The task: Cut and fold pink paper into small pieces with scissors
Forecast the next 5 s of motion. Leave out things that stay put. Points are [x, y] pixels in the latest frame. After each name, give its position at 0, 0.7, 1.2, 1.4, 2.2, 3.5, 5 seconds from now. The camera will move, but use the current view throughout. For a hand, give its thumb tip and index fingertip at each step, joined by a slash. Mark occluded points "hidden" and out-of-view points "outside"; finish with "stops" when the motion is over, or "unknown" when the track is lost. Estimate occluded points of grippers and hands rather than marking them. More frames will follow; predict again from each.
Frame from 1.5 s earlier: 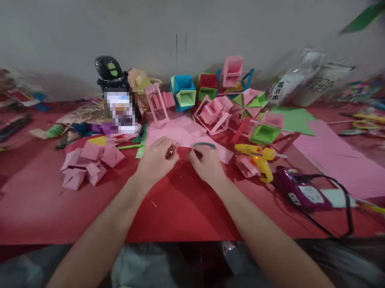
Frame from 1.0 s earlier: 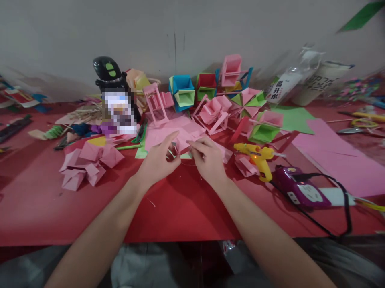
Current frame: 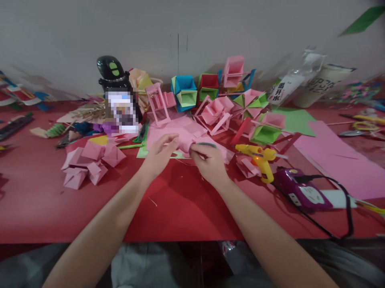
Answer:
left hand: [181, 139]/[183, 138] [187, 145]/[191, 150] [189, 147]/[188, 144] [189, 148]/[189, 145] [192, 152]/[193, 145] [180, 136]/[179, 141] [183, 157]/[186, 140]
right hand: [192, 151]/[187, 159] [192, 155]/[191, 164] [190, 153]/[185, 158] [190, 153]/[186, 158] [190, 153]/[186, 161] [185, 151]/[183, 148] [190, 146]/[193, 154]

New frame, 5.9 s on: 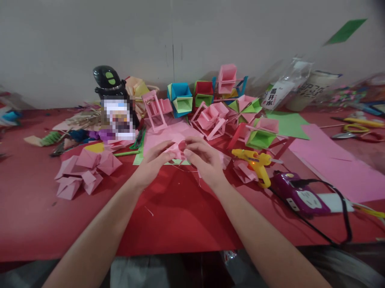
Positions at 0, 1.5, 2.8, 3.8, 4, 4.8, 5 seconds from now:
left hand: [174, 153]/[174, 144] [180, 153]/[183, 148] [176, 153]/[180, 147] [177, 155]/[177, 155] stops
right hand: [185, 153]/[184, 154] [181, 153]/[181, 158] [186, 152]/[184, 149] [181, 157]/[179, 152] [182, 158]/[177, 152] [185, 154]/[183, 148] [185, 155]/[183, 149]

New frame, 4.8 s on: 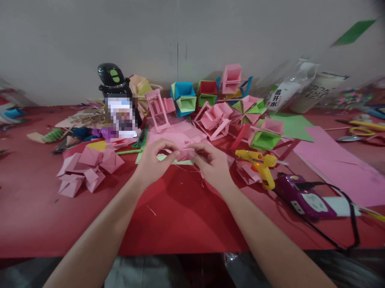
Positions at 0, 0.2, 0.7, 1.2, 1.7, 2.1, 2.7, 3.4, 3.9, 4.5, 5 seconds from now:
small folded pink paper piece: [183, 154] [184, 154] [185, 152] [185, 154] [186, 155] [185, 157] [182, 148] [185, 150] [193, 153] [194, 154] [187, 155]
left hand: [179, 152]/[179, 151] [182, 153]/[181, 152] [183, 154]/[185, 152] [183, 154]/[185, 153] [182, 153]/[186, 152] [181, 152]/[182, 151] [176, 148]/[174, 146] [179, 151]/[181, 149] [185, 160]/[192, 160] [187, 165]/[193, 157] [186, 158]/[184, 151]
right hand: [189, 153]/[187, 147] [189, 154]/[187, 148] [188, 154]/[189, 156] [189, 154]/[189, 154] [189, 153]/[189, 154] [188, 153]/[189, 149] [192, 149]/[194, 143] [191, 156]/[192, 149] [193, 154]/[196, 148] [202, 153]/[199, 145] [200, 156]/[189, 147]

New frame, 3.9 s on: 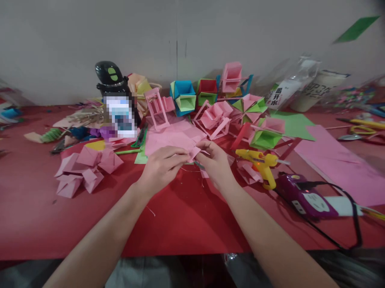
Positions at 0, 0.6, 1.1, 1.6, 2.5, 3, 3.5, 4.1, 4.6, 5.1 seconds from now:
small folded pink paper piece: [192, 153] [194, 154] [187, 155] [185, 149] [192, 149] [191, 149] [189, 149] [187, 151] [187, 159] [184, 159]
left hand: [184, 159]/[192, 160] [187, 165]/[193, 157] [185, 158]/[184, 150] [180, 150]/[180, 154] [189, 156]/[189, 149] [187, 154]/[188, 149] [183, 153]/[188, 147] [181, 155]/[189, 148] [182, 155]/[184, 152] [183, 159]/[183, 158]
right hand: [192, 154]/[196, 147] [202, 152]/[199, 145] [200, 155]/[188, 146] [196, 150]/[192, 150] [193, 150]/[193, 159] [192, 152]/[193, 159] [191, 151]/[192, 158] [191, 153]/[192, 152] [192, 151]/[194, 152] [186, 157]/[186, 153]

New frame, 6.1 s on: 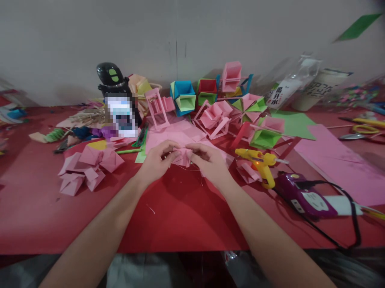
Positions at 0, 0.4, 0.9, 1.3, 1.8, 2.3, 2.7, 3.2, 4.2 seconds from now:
small folded pink paper piece: [183, 157] [183, 156] [184, 154] [185, 154] [185, 150] [185, 148] [186, 150] [184, 152] [183, 160]
right hand: [188, 154]/[183, 148] [188, 153]/[184, 150] [188, 153]/[184, 149] [188, 154]/[184, 150] [188, 153]/[191, 142] [186, 154]/[187, 143] [185, 155]/[185, 145] [186, 154]/[183, 147] [188, 152]/[181, 153]

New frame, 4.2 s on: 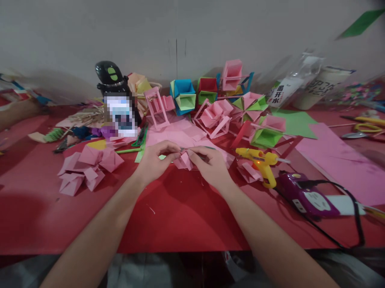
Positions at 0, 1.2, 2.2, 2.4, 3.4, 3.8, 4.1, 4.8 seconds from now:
right hand: [188, 151]/[181, 153] [182, 157]/[185, 166] [183, 157]/[191, 168] [182, 157]/[187, 166] [185, 158]/[191, 166] [184, 156]/[189, 166] [187, 152]/[192, 161] [187, 157]/[197, 166]

